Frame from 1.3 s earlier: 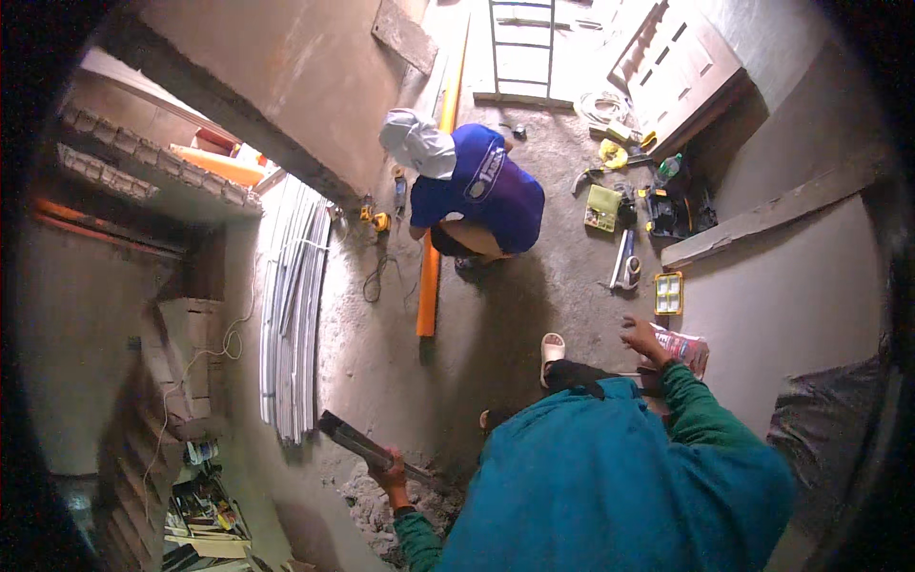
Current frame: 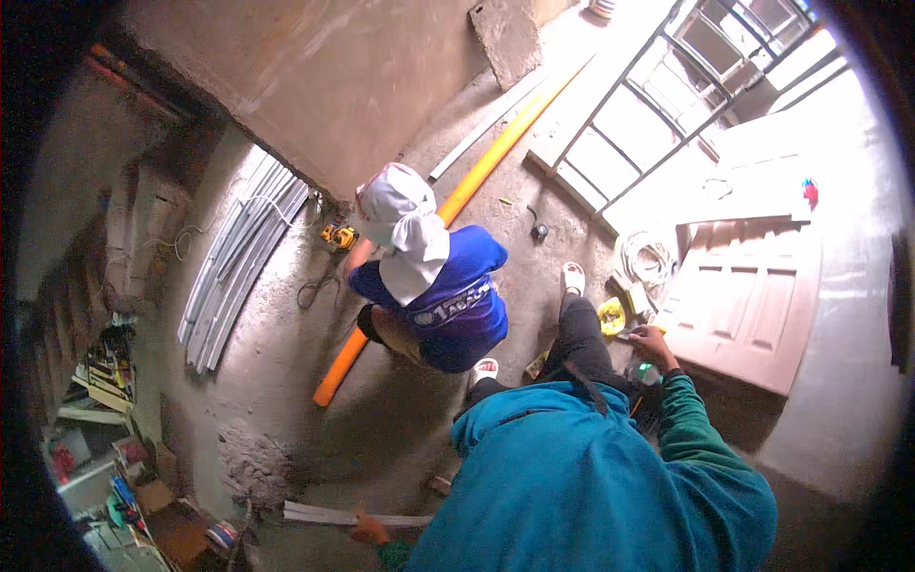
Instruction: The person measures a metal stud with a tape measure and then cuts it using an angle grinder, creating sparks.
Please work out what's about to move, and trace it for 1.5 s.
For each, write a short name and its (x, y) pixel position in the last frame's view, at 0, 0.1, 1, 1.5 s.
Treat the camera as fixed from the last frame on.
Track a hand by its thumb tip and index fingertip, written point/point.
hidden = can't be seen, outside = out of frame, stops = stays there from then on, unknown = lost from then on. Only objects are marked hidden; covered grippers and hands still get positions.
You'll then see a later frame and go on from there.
short gray metal stud pieces: (355, 518) (374, 522) (578, 511) hidden
left hand: (365, 503)/(355, 520) (377, 507)/(372, 528) (577, 490)/(571, 518) (535, 378)/(520, 403)
right hand: (640, 334)/(642, 331) (645, 308)/(646, 304) (619, 155)/(627, 162) (559, 115)/(555, 109)

